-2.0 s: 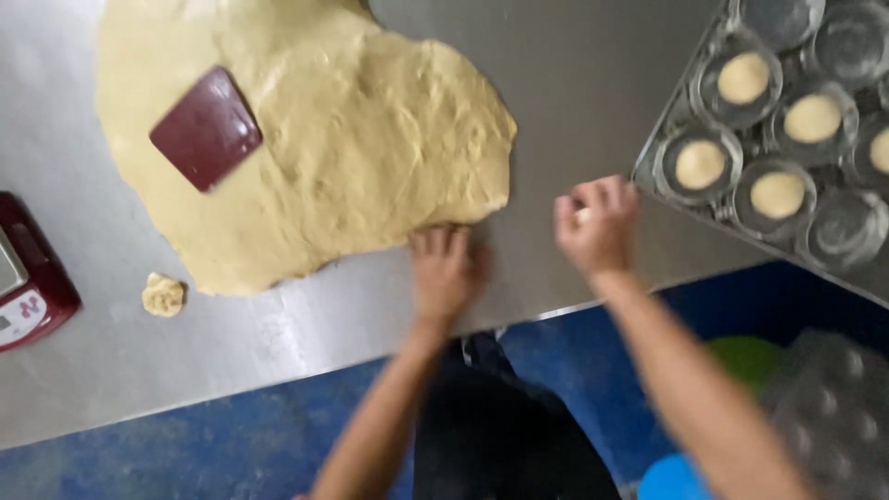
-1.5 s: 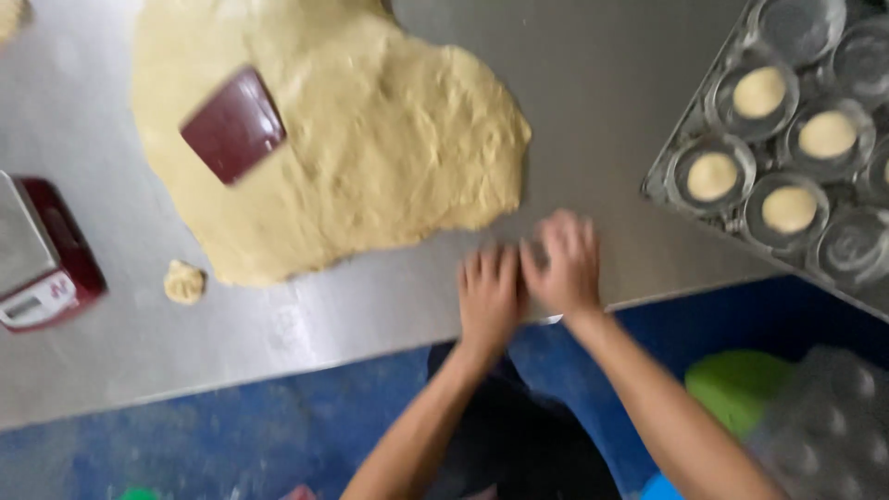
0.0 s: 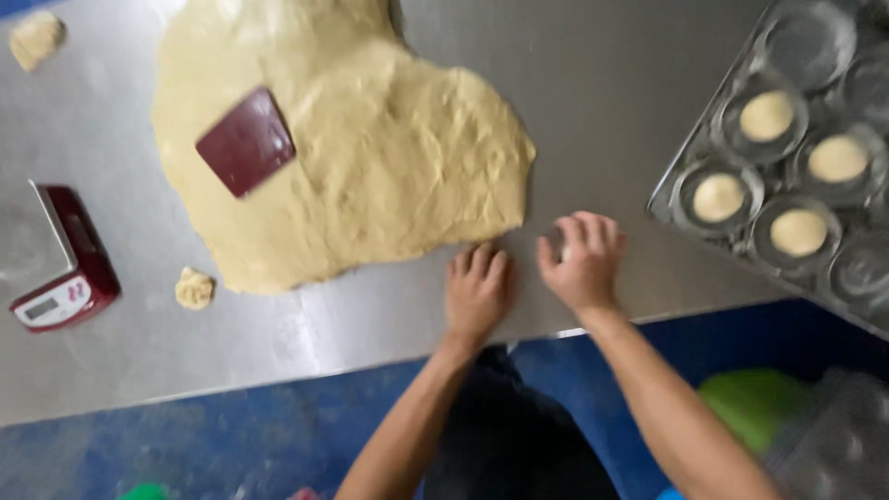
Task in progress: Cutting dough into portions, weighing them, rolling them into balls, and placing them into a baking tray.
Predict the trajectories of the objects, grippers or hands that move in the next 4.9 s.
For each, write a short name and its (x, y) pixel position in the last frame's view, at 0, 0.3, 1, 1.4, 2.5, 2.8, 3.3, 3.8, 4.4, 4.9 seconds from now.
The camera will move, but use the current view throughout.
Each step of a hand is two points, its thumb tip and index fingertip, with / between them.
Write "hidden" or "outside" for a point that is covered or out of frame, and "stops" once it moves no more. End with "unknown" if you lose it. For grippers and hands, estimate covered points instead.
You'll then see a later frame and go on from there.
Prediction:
round dough ball: (575, 250) (614, 244) outside outside hidden hidden hidden hidden outside outside
round dough ball: hidden (459, 271) (623, 227) (813, 50) hidden hidden hidden outside stops
small dough portion: hidden hidden hidden hidden outside (33, 284) outside (370, 329) (499, 345) (496, 341)
small dough portion: hidden hidden hidden hidden outside outside outside (508, 317) (685, 298) (664, 259)
left hand: (505, 275)/(497, 262) (487, 280)/(481, 268) (609, 232)/(612, 209) (808, 77)/(830, 48) (6, 306)/outside (41, 281)/(19, 288) outside (405, 335)/(402, 322) (518, 344)/(512, 321) (539, 303)/(519, 282)
right hand: (545, 245)/(560, 230) (586, 256)/(599, 245) (811, 285)/(851, 266) (803, 283)/(836, 254) (183, 268)/(180, 241) (41, 276)/(29, 244) (23, 243)/(28, 226) (518, 309)/(525, 308) (638, 295)/(656, 274) (622, 256)/(641, 241)

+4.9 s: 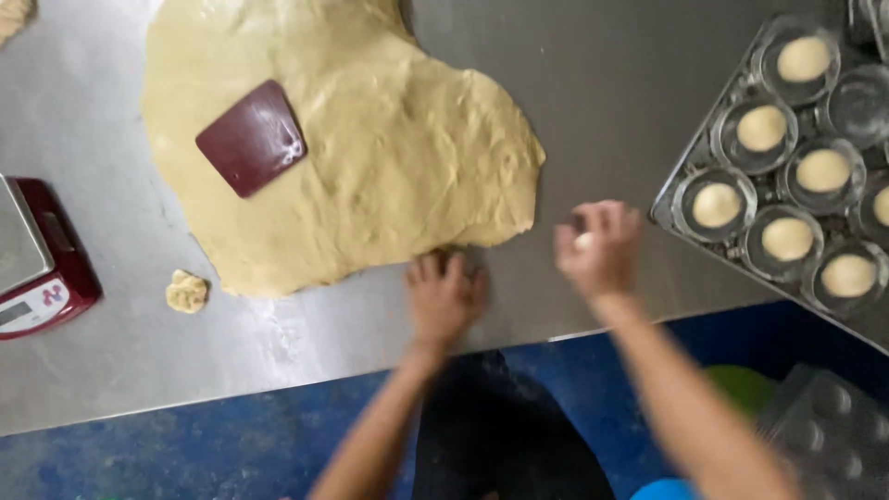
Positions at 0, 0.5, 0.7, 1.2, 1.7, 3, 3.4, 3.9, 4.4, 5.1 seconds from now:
small dough portion: (435, 315) (433, 311) (433, 309) hidden hidden (447, 314) (451, 317) (450, 281) (448, 287) (447, 296)
small dough portion: (589, 243) (550, 276) (591, 280) (582, 245) (546, 271) (569, 287) (570, 294) (578, 257) (545, 268) (559, 272)
left hand: (480, 283)/(462, 262) (507, 314)/(498, 292) (456, 302)/(446, 283) (487, 279)/(474, 268) (502, 300)/(496, 276) (476, 322)/(466, 300) (468, 322)/(465, 308) (475, 283)/(465, 265) (493, 294)/(489, 275) (470, 290)/(463, 270)
right hand: (556, 241)/(573, 227) (525, 276)/(537, 263) (569, 263)/(584, 262) (551, 237)/(566, 235) (522, 274)/(531, 262) (545, 284)/(556, 275) (550, 287)/(564, 272) (544, 260)/(557, 253) (524, 268)/(534, 257) (541, 268)/(556, 254)

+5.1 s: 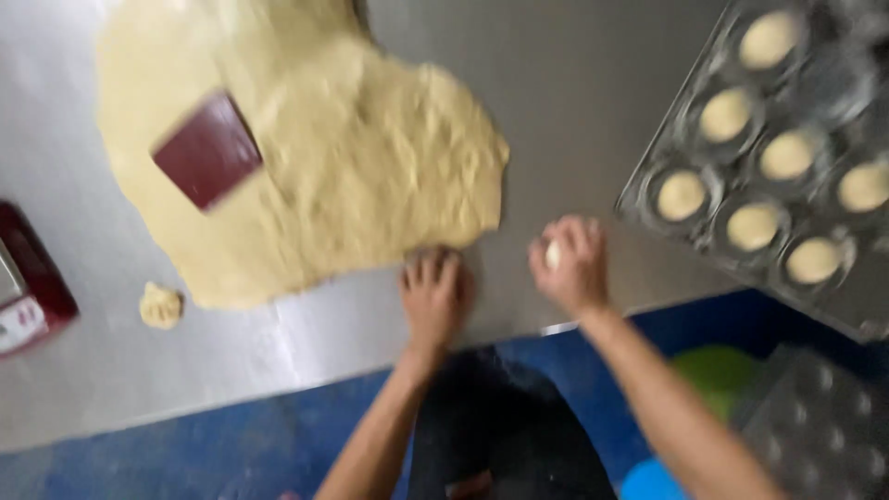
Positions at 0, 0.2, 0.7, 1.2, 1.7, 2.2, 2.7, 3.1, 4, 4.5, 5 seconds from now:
small dough portion: (449, 287) (450, 289) (757, 189) outside outside stops
small dough portion: (558, 254) (579, 260) outside outside outside stops
small dough portion: outside outside outside outside outside outside outside outside (160, 301) (503, 261) (575, 301)
left hand: (466, 278)/(457, 258) (475, 297)/(459, 258) (649, 216)/(663, 199) (844, 138)/(868, 98) (608, 206)/(597, 158) (380, 321)/(351, 285) (66, 337)/(36, 320) outside outside (355, 308)/(327, 270) (388, 269)/(354, 236)
right hand: (539, 251)/(553, 235) (543, 272)/(570, 237) (824, 197)/(866, 174) outside (786, 106)/(807, 101) (670, 189)/(689, 165) (200, 154)/(199, 113) (65, 178)/(73, 134) (219, 307)/(228, 287) (499, 262)/(525, 259) (573, 286)/(591, 273)

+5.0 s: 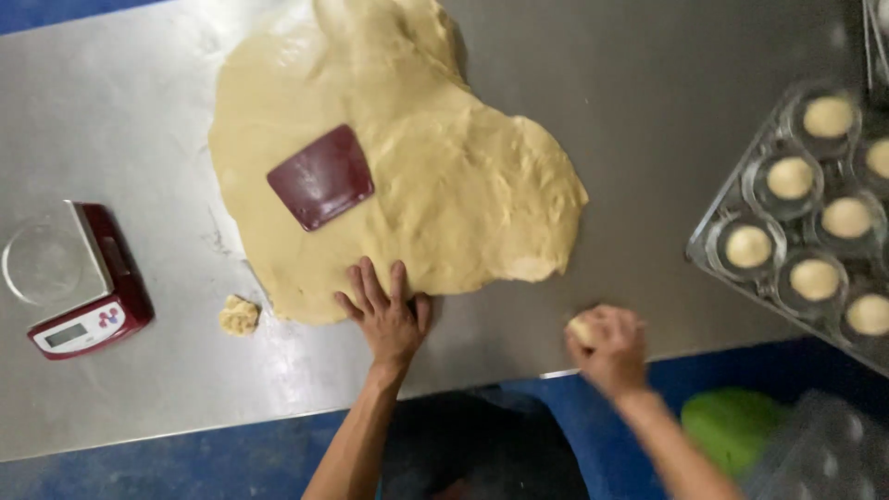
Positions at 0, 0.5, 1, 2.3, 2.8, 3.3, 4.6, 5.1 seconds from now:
small dough portion: (588, 331) (656, 291) (605, 295) (622, 320) (632, 278) (593, 309) (635, 302) (798, 301)
left hand: (419, 296)/(395, 265) (419, 291)/(395, 260) (418, 292)/(395, 261) (412, 292)/(387, 261) (413, 295)/(387, 262) (409, 296)/(383, 263) (397, 294)/(368, 263) unknown
right hand: (580, 317)/(595, 306) (607, 288)/(622, 284) (578, 293)/(591, 290) (600, 309)/(612, 305) (605, 275)/(616, 272) (574, 299)/(584, 291) (609, 325)/(645, 289) (778, 302)/(799, 286)

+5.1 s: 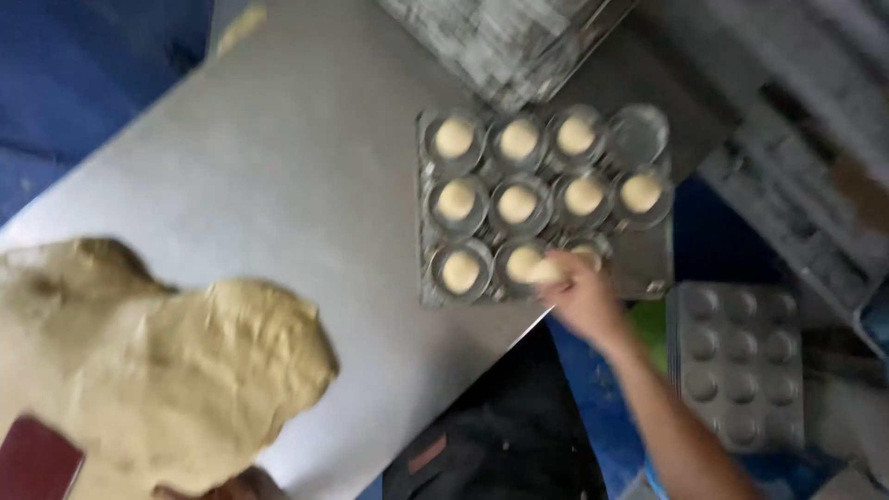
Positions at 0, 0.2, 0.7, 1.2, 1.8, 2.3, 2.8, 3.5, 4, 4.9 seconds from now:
small dough portion: (547, 272) (660, 147) (631, 134) stops
right hand: (534, 281)/(545, 254) (641, 158)/(665, 128) (634, 146)/(651, 104) (602, 180)/(622, 133) (542, 176)/(558, 126) (573, 154)/(568, 117) (576, 226)/(588, 179) (527, 241)/(538, 189) (497, 258)/(497, 208) (558, 302)/(576, 252)

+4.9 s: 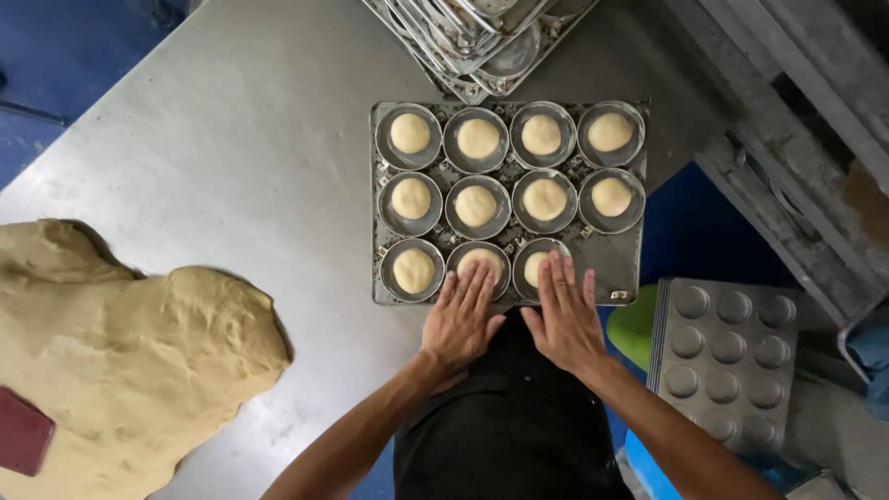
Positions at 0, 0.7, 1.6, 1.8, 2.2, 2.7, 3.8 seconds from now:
left hand: (500, 313)/(486, 266) (509, 314)/(493, 270) (572, 315)/(566, 268) (569, 314)/(564, 268) (568, 313)/(565, 271) (521, 231)/(487, 194) (421, 174)/(397, 151)
right hand: (522, 309)/(544, 259) (580, 239)/(609, 193) (587, 171)/(613, 123) (579, 179)/(601, 126) (609, 220)/(611, 165) (540, 261)/(541, 206) (658, 247)/(664, 242)

